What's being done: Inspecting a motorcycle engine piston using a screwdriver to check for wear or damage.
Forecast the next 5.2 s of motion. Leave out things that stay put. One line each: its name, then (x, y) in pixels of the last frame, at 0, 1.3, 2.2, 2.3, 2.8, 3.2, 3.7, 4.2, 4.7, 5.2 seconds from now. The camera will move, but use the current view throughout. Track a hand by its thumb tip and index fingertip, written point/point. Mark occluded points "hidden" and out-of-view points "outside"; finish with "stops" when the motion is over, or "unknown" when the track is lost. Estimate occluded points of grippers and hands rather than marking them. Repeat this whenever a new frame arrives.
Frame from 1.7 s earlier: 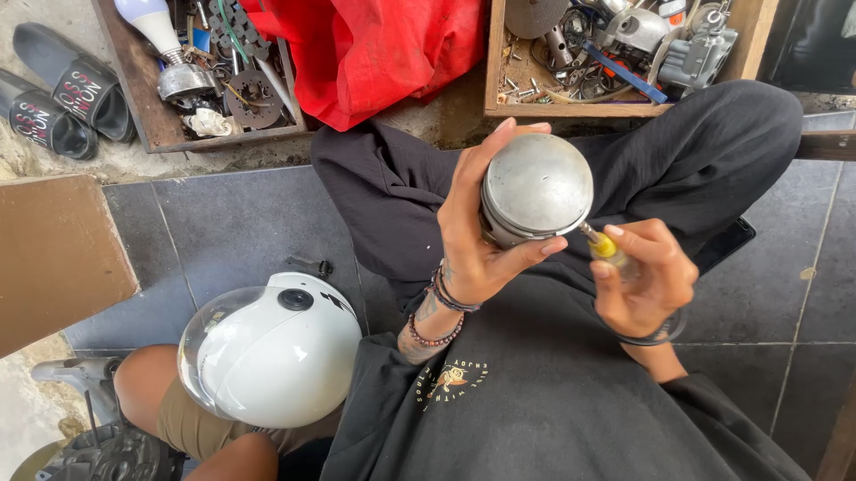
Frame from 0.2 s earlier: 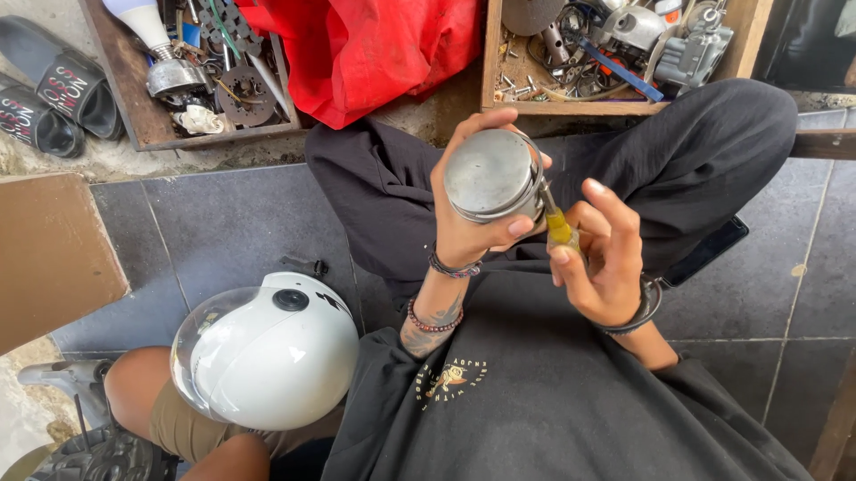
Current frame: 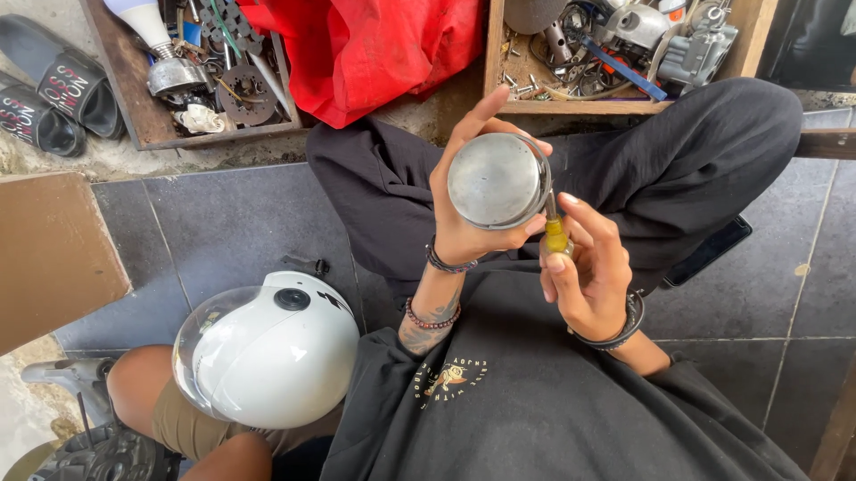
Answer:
silver metal piston: (498, 182) (519, 183) (506, 195) (503, 190) (501, 178) (490, 170) (455, 180) (482, 183) (504, 173) (499, 160)
yellow-handled screwdriver: (556, 237) (571, 227) (553, 260) (554, 253) (553, 245) (548, 235) (513, 246) (616, 252) (564, 247) (585, 223)
thin dark piston ring: (503, 182) (524, 188) (502, 197) (501, 193) (505, 181) (492, 171) (451, 174) (485, 185) (510, 166) (506, 154)
left hand: (551, 222)/(495, 95) (559, 220)/(534, 147) (522, 265)/(490, 120) (521, 259)/(485, 130) (524, 238)/(488, 133) (516, 228)/(483, 117) (450, 219)/(473, 106) (537, 220)/(474, 131) (540, 175)/(492, 122) (542, 179)/(488, 114)
right hand: (553, 256)/(564, 193) (563, 245)/(585, 212) (534, 273)/(549, 239) (540, 269)/(553, 240) (555, 260)/(553, 240) (551, 249)/(549, 231) (495, 255)/(517, 233) (547, 237)/(567, 223) (525, 191)/(540, 182) (519, 176)/(540, 178)

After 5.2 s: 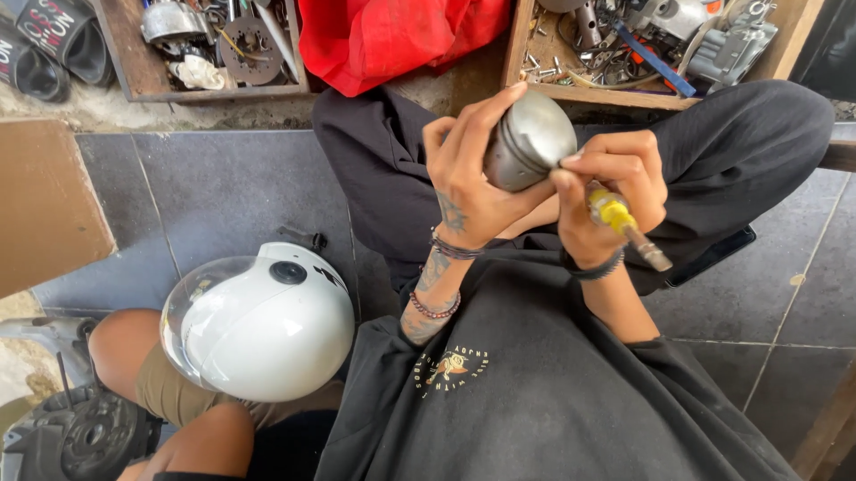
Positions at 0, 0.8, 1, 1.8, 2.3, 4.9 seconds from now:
silver metal piston: (528, 142) (486, 168) (478, 180) (507, 186) (521, 190) (462, 187)
yellow-handled screwdriver: (615, 215) (571, 223) (550, 245) (561, 203) (631, 162) hidden
thin dark piston ring: (536, 136) (485, 161) (478, 180) (520, 162) (543, 172) hidden
left hand: (570, 166)/(523, 90) (518, 208)/(471, 126) (523, 235)/(466, 140) (555, 228)/(503, 149) (529, 237)/(541, 155) (418, 180)/(465, 94)
right hand: (549, 160)/(571, 164) (564, 232)/(566, 204) (574, 250)/(544, 244) (570, 208)/(558, 204) (577, 201)/(583, 139) unknown

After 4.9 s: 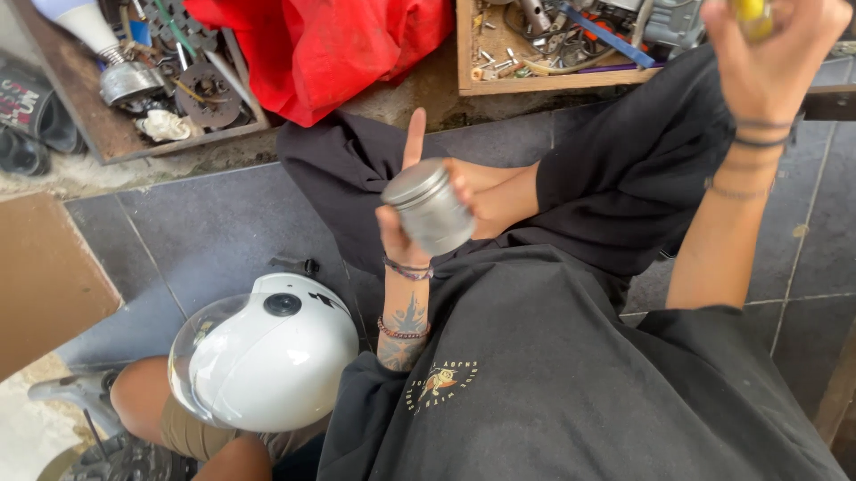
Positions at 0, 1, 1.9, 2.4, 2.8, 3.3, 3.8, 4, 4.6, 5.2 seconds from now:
silver metal piston: (429, 207) (501, 186) (465, 211) (457, 203) (482, 211) (481, 217) (475, 204) (477, 199) (479, 188) (461, 184)
yellow-handled screwdriver: hidden (577, 205) (570, 249) (557, 242) (582, 197) (568, 200) (575, 187) (563, 181) (562, 166) (559, 169)
left hand: (382, 209)/(420, 115) (482, 226)/(484, 140) (493, 266)/(442, 168) (492, 251)/(433, 166) (514, 259)/(456, 163) (516, 271)/(454, 179) (491, 263)/(443, 151) (491, 250)/(451, 145) (456, 216)/(430, 123) (431, 199)/(452, 152)

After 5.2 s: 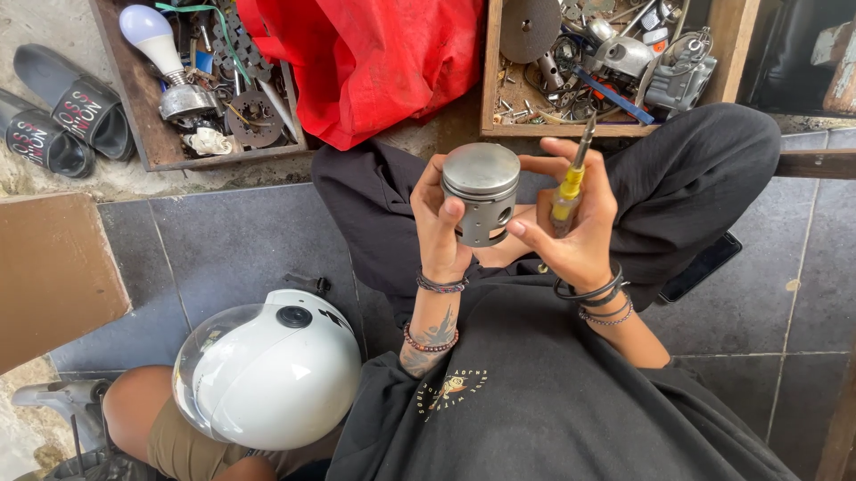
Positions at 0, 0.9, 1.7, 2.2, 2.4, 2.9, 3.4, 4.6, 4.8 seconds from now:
silver metal piston: (480, 194) (511, 192) (469, 210) (489, 229) (487, 226) (477, 238) (502, 259) (489, 201) (489, 207)
yellow-handled screwdriver: (570, 186) (610, 182) (570, 223) (549, 232) (559, 222) (547, 263) (560, 232) (570, 243) (571, 244)
left hand: (454, 203)/(472, 167) (526, 227)/(483, 135) (481, 245)/(474, 161) (550, 276)/(483, 188) (540, 284)/(482, 191) (544, 282)/(455, 192) (537, 285)/(485, 215) (424, 203)/(472, 135) (433, 211)/(478, 133)
right hand: (510, 221)/(555, 141) (540, 210)/(586, 142) (568, 245)/(552, 194) (550, 258)/(537, 229) (570, 234)/(547, 228) (548, 270)/(528, 262) (572, 238)/(544, 251) (572, 249)/(547, 237) (570, 247)/(545, 237)

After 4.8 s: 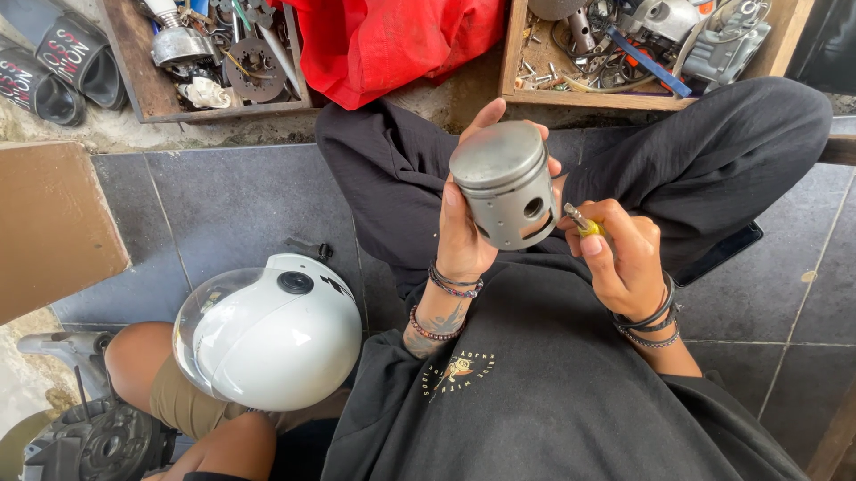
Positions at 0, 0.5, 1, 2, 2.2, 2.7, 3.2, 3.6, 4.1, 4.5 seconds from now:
silver metal piston: (504, 184) (529, 194) (489, 184) (478, 172) (477, 172) (491, 171) (507, 137) (493, 132) (507, 142) (507, 158)
yellow-handled screwdriver: (588, 228) (581, 235) (563, 245) (566, 224) (561, 224) (561, 221) (558, 195) (547, 169) (559, 165) (560, 173)
left hand: (444, 187)/(496, 102) (472, 205)/(543, 120) (437, 181)/(505, 137) (471, 210)/(430, 151) (498, 230)/(424, 148) (521, 229)/(439, 163) (551, 177)/(463, 136) (538, 162)/(446, 119) (547, 181)/(465, 97) (529, 220)/(470, 105)
right hand: (588, 232)/(561, 219) (589, 240)/(565, 245) (564, 252)/(537, 228) (568, 231)/(549, 195) (560, 236)/(542, 194) (563, 234)/(537, 214) (564, 199)/(536, 218) (555, 171)/(528, 193) (566, 155)/(542, 183) (567, 168)/(542, 197)

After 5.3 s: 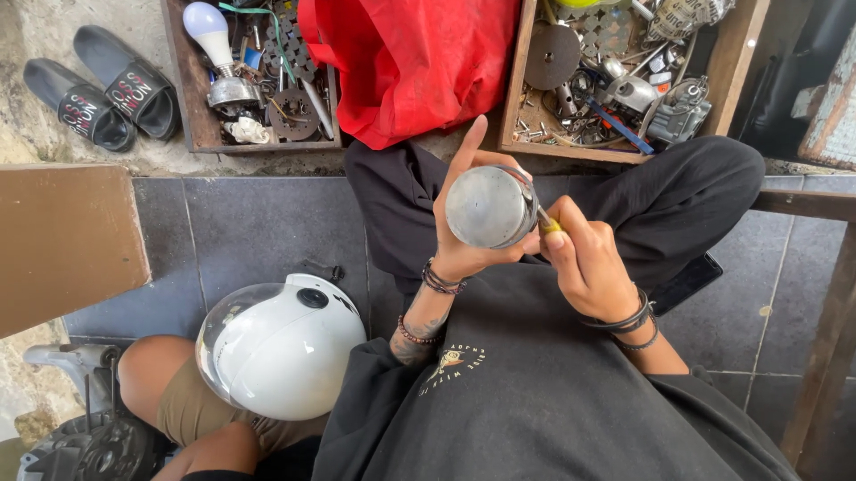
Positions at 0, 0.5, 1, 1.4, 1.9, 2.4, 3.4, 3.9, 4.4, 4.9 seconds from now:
silver metal piston: (490, 207) (489, 216) (486, 214) (493, 229) (536, 250) (542, 271) (506, 233) (526, 212) (518, 200) (531, 201)
yellow-handled screwdriver: (550, 226) (546, 227) (543, 228) (546, 240) (585, 244) (588, 252) (594, 232) (619, 250) (594, 238) (594, 205)
left hand: (545, 237)/(477, 122) (536, 248)/(475, 132) (530, 257)/(517, 170) (532, 279)/(510, 185) (563, 248)/(554, 210) (567, 280)/(566, 229) (521, 279)/(521, 190) (544, 252)/(505, 173) (544, 224)/(492, 159) (557, 240)/(500, 144)
right hand: (551, 223)/(540, 232) (544, 226)/(533, 243) (541, 234)/(532, 245) (541, 243)/(528, 240) (580, 263)/(571, 256) (618, 226)/(592, 254) (529, 275)/(540, 181) (566, 220)/(578, 221) (552, 213)/(571, 205) (538, 211)/(557, 168)

